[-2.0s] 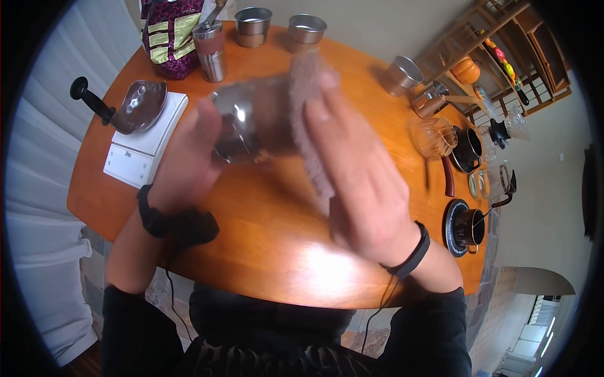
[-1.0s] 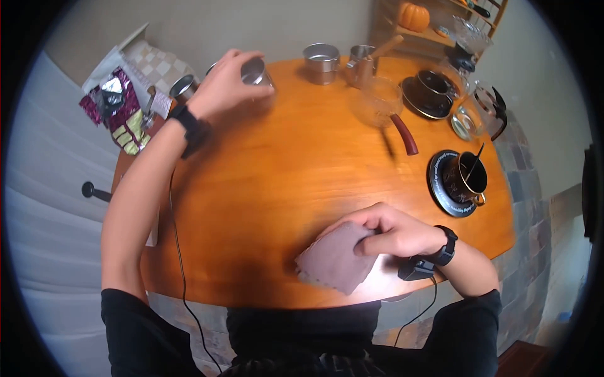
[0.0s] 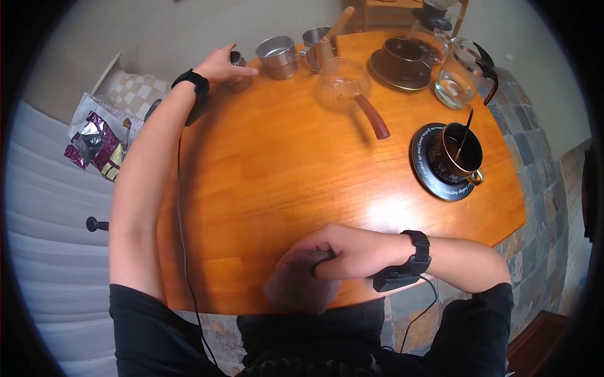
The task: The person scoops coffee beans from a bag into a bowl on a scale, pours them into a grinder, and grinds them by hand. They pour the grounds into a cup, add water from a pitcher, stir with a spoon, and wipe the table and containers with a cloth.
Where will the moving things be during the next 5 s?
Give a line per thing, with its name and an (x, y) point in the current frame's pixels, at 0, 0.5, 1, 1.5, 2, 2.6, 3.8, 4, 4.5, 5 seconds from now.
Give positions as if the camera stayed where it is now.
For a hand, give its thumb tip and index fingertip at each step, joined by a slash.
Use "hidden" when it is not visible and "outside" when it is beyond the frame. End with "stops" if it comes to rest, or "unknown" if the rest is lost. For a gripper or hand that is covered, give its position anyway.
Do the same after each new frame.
steel cup with folding handles: (277, 57) (281, 57) (191, 152) (177, 209) (185, 253) (200, 228) (190, 300) (191, 289) (198, 223) (204, 236)
mauve cleaning cloth: (302, 281) (303, 274) (295, 241) (265, 181) hidden hidden (189, 280) (190, 249) (202, 229) (215, 246)
left hand: (255, 71)/(234, 43) (290, 62)/(266, 33) (188, 165)/(176, 104) (188, 229)/(152, 176) (174, 279)/(185, 198) (206, 242)/(182, 198) (161, 279)/(205, 271) (165, 273)/(208, 256) (202, 236)/(173, 198) (209, 260)/(189, 203)
right hand: (318, 271)/(284, 265) (323, 265)/(286, 259) (312, 235)/(286, 214) (270, 193)/(264, 165) (195, 258)/(184, 256) (198, 226)/(193, 228) (193, 277)/(177, 282) (201, 268)/(187, 272) (187, 220)/(194, 224) (223, 242)/(210, 251)

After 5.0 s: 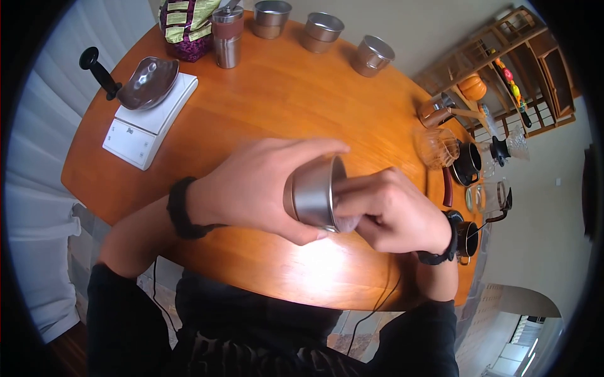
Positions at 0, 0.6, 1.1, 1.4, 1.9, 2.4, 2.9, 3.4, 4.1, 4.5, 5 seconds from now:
steel cup with folding handles: (313, 193) (316, 148) (306, 142) (310, 131) (326, 156) (319, 114) (297, 124) (315, 108) (299, 101) (310, 121) (429, 83)
mauve cleaning cloth: (347, 220) (380, 117) (333, 110) (355, 108) (333, 148) (311, 186) (334, 188) (434, 94) (365, 105) (399, 231) (396, 281)
left hand: (312, 227)/(339, 152) (306, 121)/(330, 119) (279, 112)/(323, 103) (257, 97)/(310, 95) (306, 175)/(329, 82) (301, 174)/(330, 90) (279, 200)/(322, 125) (291, 143)/(301, 53) (230, 53)/(294, 68) (312, 115)/(304, 74) (434, 96)/(441, 68)
right hand: (358, 220)/(340, 222) (401, 144)/(398, 101) (361, 159)/(345, 106) (355, 165)/(366, 93) (353, 178)/(337, 109) (353, 197)/(310, 160) (378, 188)/(347, 167) (442, 140)/(453, 82) (378, 163)/(373, 95) (422, 244)/(408, 205) (415, 277)/(393, 254)

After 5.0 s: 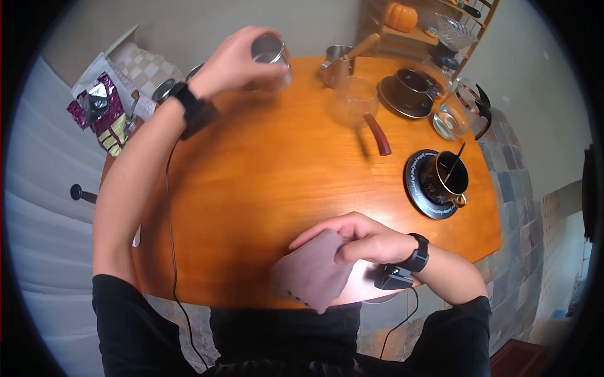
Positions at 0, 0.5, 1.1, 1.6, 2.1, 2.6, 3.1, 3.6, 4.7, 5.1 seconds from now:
steel cup with folding handles: (271, 60) (299, 63) stops
mauve cleaning cloth: (313, 270) (321, 277) (325, 274) (349, 168) (276, 80) (256, 100) (183, 121) (168, 155) (406, 290) (287, 146)
left hand: (279, 68)/(274, 38) (310, 62)/(301, 41) (312, 61)/(299, 28) (171, 183)/(169, 165) (146, 207)/(144, 196) (118, 210)/(125, 210) (127, 224)/(134, 223) (130, 227)/(138, 224) (125, 209)/(133, 208) (129, 208)/(135, 207)
right hand: (345, 258)/(297, 243) (353, 262)/(303, 251) (361, 259)/(307, 247) (372, 182)/(368, 159) (299, 93)/(282, 72) (264, 119)/(256, 95) (188, 133)/(184, 117) (184, 156)/(171, 155) (426, 308)/(409, 304) (320, 158)/(288, 141)

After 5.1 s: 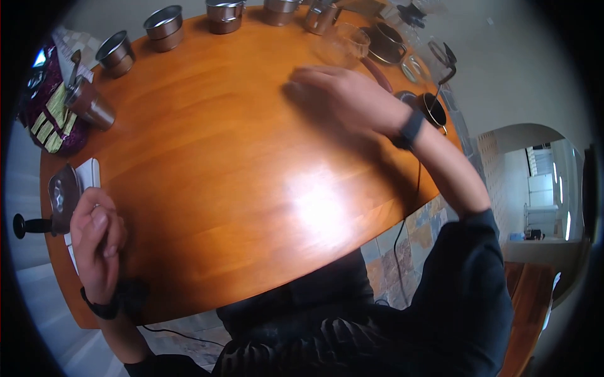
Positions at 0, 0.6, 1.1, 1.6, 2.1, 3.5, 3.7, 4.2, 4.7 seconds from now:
mauve cleaning cloth: (300, 83) (392, 213) (329, 135) (151, 94) (107, 205) (309, 112) (222, 64) (166, 209) (405, 210)
left hand: (98, 210)/(105, 204) (94, 225)/(103, 217) (21, 214)/(42, 211) unknown
right hand: (339, 94)/(302, 77) (413, 222)/(393, 213) (363, 152)/(334, 125) (174, 97)/(152, 86) (131, 220)/(106, 211) (341, 124)/(314, 102) (248, 68)/(230, 59) (207, 206)/(166, 215) (423, 223)/(403, 214)

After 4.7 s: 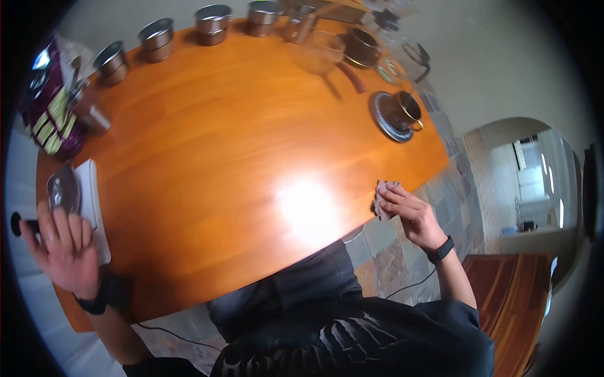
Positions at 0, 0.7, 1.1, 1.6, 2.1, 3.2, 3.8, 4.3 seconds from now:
mauve cleaning cloth: (385, 200) (416, 98) (423, 151) (414, 163) (357, 130) (284, 68) (343, 188) (326, 178)
left hand: (29, 222)/(49, 223) (35, 217)/(53, 233) (39, 256)/(55, 232) (32, 232)/(59, 256) (28, 231)/(61, 254) (34, 241)/(66, 253) (28, 230)/(61, 255) (33, 224)/(60, 248)
right hand: (405, 212)/(384, 204) (422, 102)/(413, 91) (436, 165)/(425, 150) (429, 181)/(420, 168) (373, 143)/(366, 130) (294, 76)/(286, 70) (370, 196)/(347, 194) (364, 186)/(344, 181)

